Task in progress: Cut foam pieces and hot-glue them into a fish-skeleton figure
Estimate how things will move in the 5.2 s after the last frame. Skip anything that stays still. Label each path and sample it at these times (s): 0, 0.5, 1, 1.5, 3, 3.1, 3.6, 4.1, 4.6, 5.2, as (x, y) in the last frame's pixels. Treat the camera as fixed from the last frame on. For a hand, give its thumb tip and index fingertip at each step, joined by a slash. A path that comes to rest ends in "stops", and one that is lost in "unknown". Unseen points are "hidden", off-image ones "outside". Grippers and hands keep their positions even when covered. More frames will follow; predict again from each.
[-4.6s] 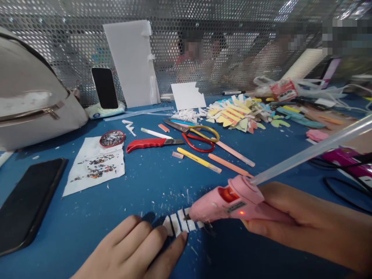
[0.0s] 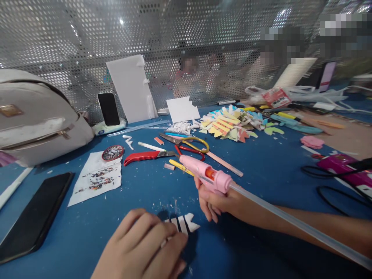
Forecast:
pink hot glue gun: (208, 177) (210, 177) (220, 169) (221, 173) (222, 168) (222, 168) (222, 168) (224, 169) (229, 173) (228, 172)
right hand: (192, 195)/(198, 189) (197, 187)/(193, 190) (207, 179)/(213, 207) (205, 183)/(218, 210) (214, 172)/(222, 202) (215, 172)/(222, 201) (214, 172)/(222, 201) (216, 175)/(223, 199) (220, 180)/(226, 203) (220, 179)/(227, 204)

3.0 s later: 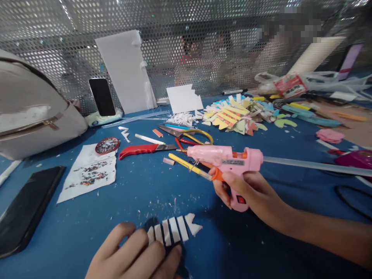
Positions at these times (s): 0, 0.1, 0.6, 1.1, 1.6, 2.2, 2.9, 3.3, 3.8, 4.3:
pink hot glue gun: (231, 164) (232, 165) (232, 165) (234, 166) (241, 172) (240, 171) (241, 171) (237, 168) stops
right hand: (222, 170)/(229, 203) (223, 170)/(230, 202) (223, 170)/(229, 202) (225, 174)/(231, 201) (231, 181)/(235, 206) (231, 180)/(236, 207) (230, 180)/(237, 205) (227, 176)/(235, 204) (227, 176)/(234, 203) (226, 176)/(232, 201)

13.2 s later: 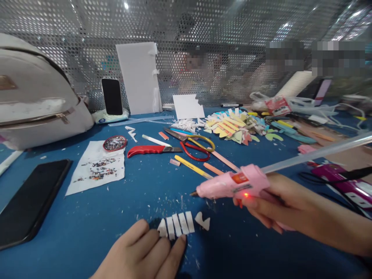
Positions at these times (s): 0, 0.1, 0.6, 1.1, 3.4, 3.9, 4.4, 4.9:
pink hot glue gun: (239, 186) (258, 172) (287, 157) (282, 164) (278, 163) stops
left hand: (185, 270)/(184, 237) (186, 275)/(184, 237) outside/(186, 244) outside/(187, 245) (186, 239)/(174, 208) (178, 223)/(182, 195) (179, 221)/(184, 193) (185, 225)/(185, 193)
right hand: (236, 196)/(252, 215) (249, 181)/(278, 212) (274, 161)/(275, 174) (291, 180)/(291, 176) (199, 220)/(204, 225) (200, 223)/(204, 227) (200, 218)/(203, 222) (200, 216)/(204, 218)

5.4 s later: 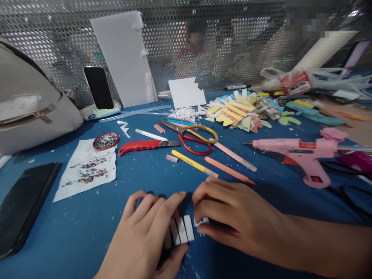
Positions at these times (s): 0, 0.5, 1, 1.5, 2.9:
right hand: (199, 224)/(200, 222) (204, 222)/(196, 229) (203, 213)/(197, 221) stops

